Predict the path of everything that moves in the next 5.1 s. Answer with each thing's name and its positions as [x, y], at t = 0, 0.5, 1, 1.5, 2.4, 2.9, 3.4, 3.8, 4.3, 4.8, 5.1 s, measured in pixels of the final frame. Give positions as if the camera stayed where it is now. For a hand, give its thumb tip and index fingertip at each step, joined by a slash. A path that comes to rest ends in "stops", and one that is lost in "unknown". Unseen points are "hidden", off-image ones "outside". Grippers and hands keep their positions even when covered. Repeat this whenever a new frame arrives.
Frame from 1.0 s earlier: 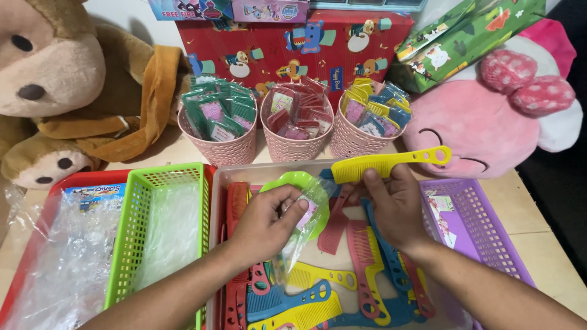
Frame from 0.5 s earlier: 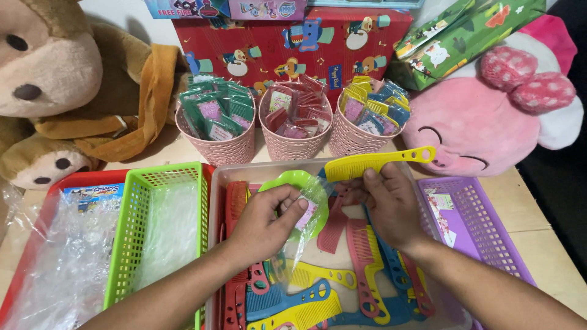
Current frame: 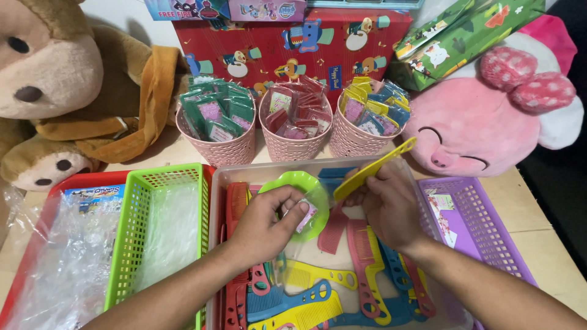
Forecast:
yellow plastic comb: [373, 169] [363, 191] [358, 184] [353, 181] [350, 178] [381, 164] stops
left hand: [305, 204]/[306, 211] [305, 208]/[307, 212] [298, 196]/[299, 198] [300, 200]/[301, 200] [304, 207]/[302, 210] [302, 209]/[302, 212] [305, 211]/[305, 217] stops
right hand: [370, 177]/[361, 173] [365, 195]/[359, 201] [359, 198]/[337, 184] [354, 197]/[335, 161] [344, 202]/[350, 178] [374, 173]/[378, 174] [374, 173]/[375, 166] [374, 171]/[374, 165] [371, 172]/[369, 167] stops

